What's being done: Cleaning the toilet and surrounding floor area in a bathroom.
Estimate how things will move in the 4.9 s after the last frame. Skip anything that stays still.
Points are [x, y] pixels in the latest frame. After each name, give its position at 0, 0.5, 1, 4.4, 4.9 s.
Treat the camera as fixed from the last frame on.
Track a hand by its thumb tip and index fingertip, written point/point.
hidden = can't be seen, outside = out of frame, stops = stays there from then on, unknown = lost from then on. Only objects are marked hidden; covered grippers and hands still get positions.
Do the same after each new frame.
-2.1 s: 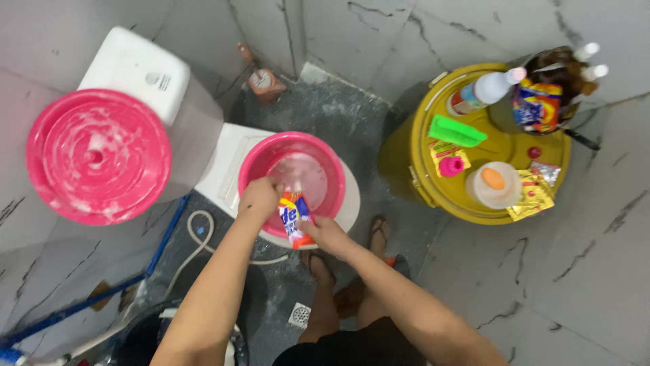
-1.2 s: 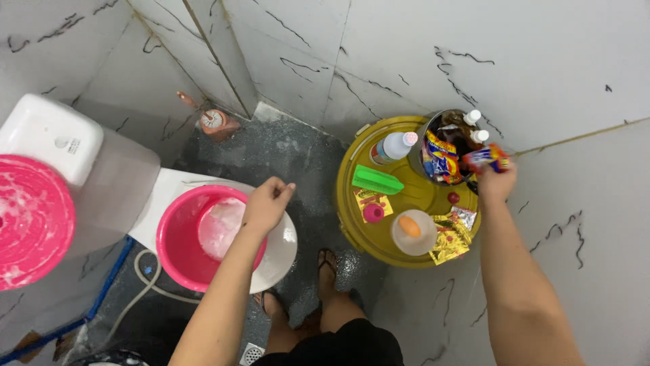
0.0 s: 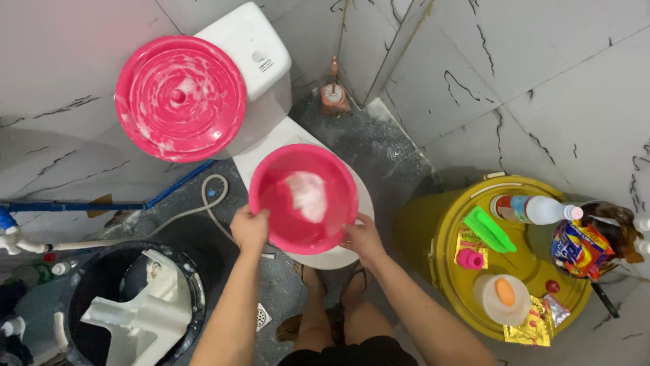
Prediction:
pink plastic bucket: [303, 198] [319, 204] [327, 212] hidden hidden
toilet brush with white bristles: [334, 83] [334, 83] [334, 83] [343, 107] [340, 121]
orange toilet brush holder: [334, 101] [334, 101] [334, 101] [334, 101] [325, 113]
left hand: [268, 211]/[265, 207] [274, 204]/[273, 198] [290, 211]/[287, 207] unknown
right hand: [347, 224]/[355, 216] [319, 203]/[314, 169] [294, 230]/[294, 219] [360, 115]/[360, 111] [362, 119]/[358, 116]

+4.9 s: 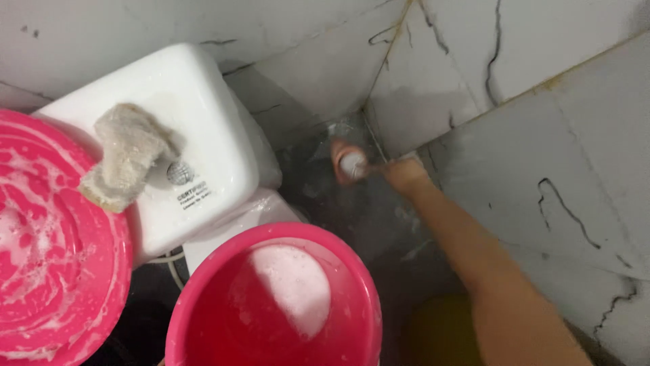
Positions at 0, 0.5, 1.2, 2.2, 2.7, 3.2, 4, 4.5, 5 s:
pink plastic bucket: hidden [292, 313] [382, 285] [347, 341] [353, 329] [362, 245] [404, 218] [311, 327] [237, 331]
toilet brush with white bristles: [367, 168] [376, 206] [440, 267] [431, 268] [445, 293] [438, 261] [438, 243] [429, 210] [370, 150]
orange toilet brush holder: [346, 164] [351, 192] stops
right hand: [399, 182]/[395, 173] [422, 228]/[402, 210] [451, 297]/[446, 272] [423, 291]/[417, 275] [437, 310]/[431, 298] [442, 285]/[431, 279] [446, 277]/[450, 274] [439, 245]/[434, 262] [381, 187]/[378, 198]

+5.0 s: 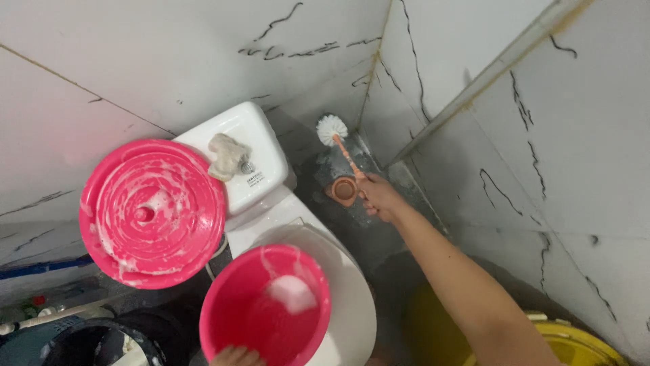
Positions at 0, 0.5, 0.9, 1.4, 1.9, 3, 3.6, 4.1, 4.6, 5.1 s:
pink plastic bucket: [266, 308] [288, 290] [270, 258] stops
toilet brush with white bristles: [342, 148] [326, 146] [326, 150] [323, 169] [320, 152] [310, 161] [303, 176] [321, 172] [331, 140] [354, 159]
left hand: outside/[263, 358] [295, 341]/[300, 330] [292, 162]/[301, 131] [245, 96]/[269, 78] [292, 163]/[301, 139] [278, 149]/[276, 157] [267, 152]/[270, 155] [273, 151]/[286, 142] [280, 142]/[289, 130] [283, 156]/[293, 147]
right hand: [356, 175]/[356, 184] [340, 165]/[339, 171] [342, 166]/[341, 175] [335, 188]/[334, 195] [333, 173]/[329, 173] [326, 175]/[323, 175] [317, 191]/[315, 192] [333, 183]/[329, 183] [335, 146]/[338, 148] [354, 167]/[353, 170]

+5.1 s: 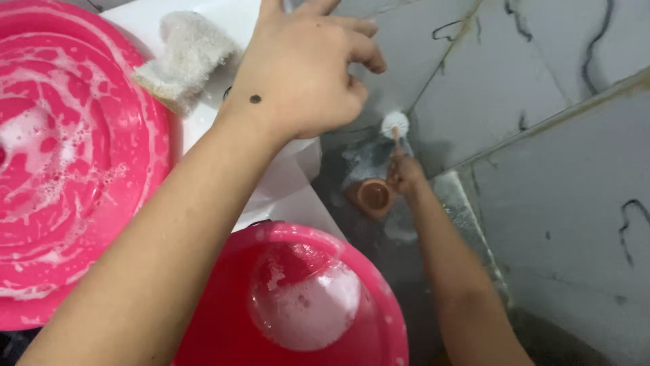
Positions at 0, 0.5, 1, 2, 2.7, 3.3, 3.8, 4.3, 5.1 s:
toilet brush with white bristles: [396, 137] [406, 90] [399, 111] [431, 66] [424, 103] [403, 131] [427, 98] [412, 104] [345, 156]
right hand: [392, 149]/[390, 153] [421, 97]/[419, 98] [404, 118]/[399, 110] [474, 79]/[454, 78] [439, 134]/[430, 130] [411, 147]/[409, 143] [442, 135]/[434, 131] [418, 127]/[416, 130] [375, 164]/[382, 159]

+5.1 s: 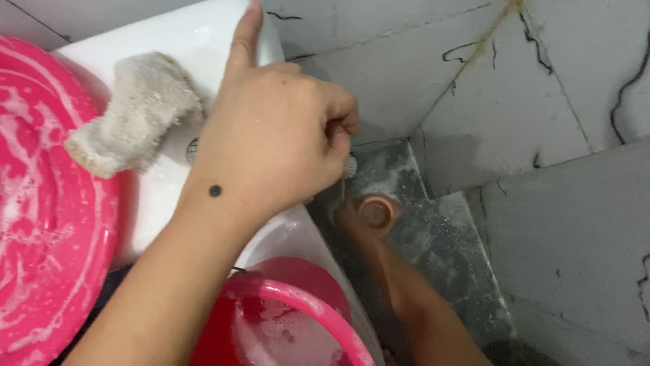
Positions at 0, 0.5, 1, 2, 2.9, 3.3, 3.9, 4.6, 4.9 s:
toilet brush with white bristles: [345, 181] [333, 197] [366, 242] [423, 198] [417, 176] [431, 240] [415, 244] [432, 240] [411, 177]
orange toilet brush holder: [375, 215] [375, 215] [392, 217] [395, 269] stops
left hand: [329, 125]/[334, 139] [320, 121]/[329, 140] [328, 123]/[335, 140] [328, 123]/[334, 146] [338, 140]/[348, 110] [336, 136]/[334, 130] [330, 129]/[328, 151] [325, 132]/[326, 141] [330, 136]/[330, 142]
right hand: [376, 193]/[383, 187] [374, 214]/[373, 206] [396, 273]/[388, 260] [442, 235]/[440, 220] [425, 187]/[435, 191] [446, 273]/[449, 259] [432, 276]/[428, 259] [448, 277]/[447, 263] [411, 206]/[411, 209]

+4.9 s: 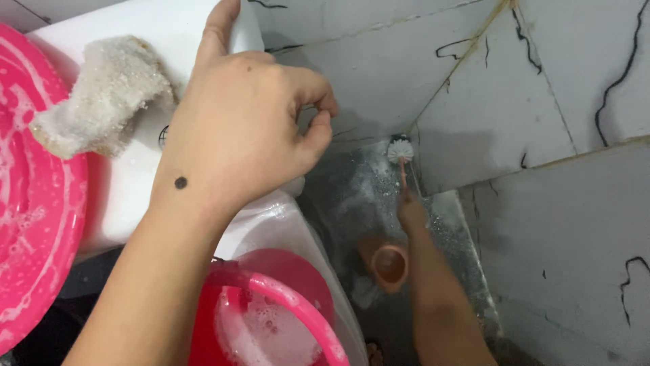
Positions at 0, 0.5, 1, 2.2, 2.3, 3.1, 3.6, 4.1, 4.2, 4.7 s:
toilet brush with white bristles: [402, 168] [424, 132] [421, 161] [423, 188] [440, 184] [402, 219] [368, 186] [367, 239] [357, 222] [431, 252]
left hand: [317, 112]/[318, 120] [317, 96]/[318, 108] [314, 87]/[314, 100] [340, 94]/[338, 103] [337, 90]/[335, 98] [340, 88]/[335, 95] [347, 93]/[349, 102] [343, 85]/[342, 93] [345, 80]/[347, 87] [339, 93]/[342, 95]
right hand: [401, 196]/[401, 199] [438, 164]/[438, 167] [438, 192]/[437, 185] [436, 215]/[430, 218] [458, 228]/[450, 228] [416, 244]/[418, 234] [382, 215]/[381, 206] [388, 288]/[390, 269] [376, 274]/[379, 259] [432, 286]/[436, 277]

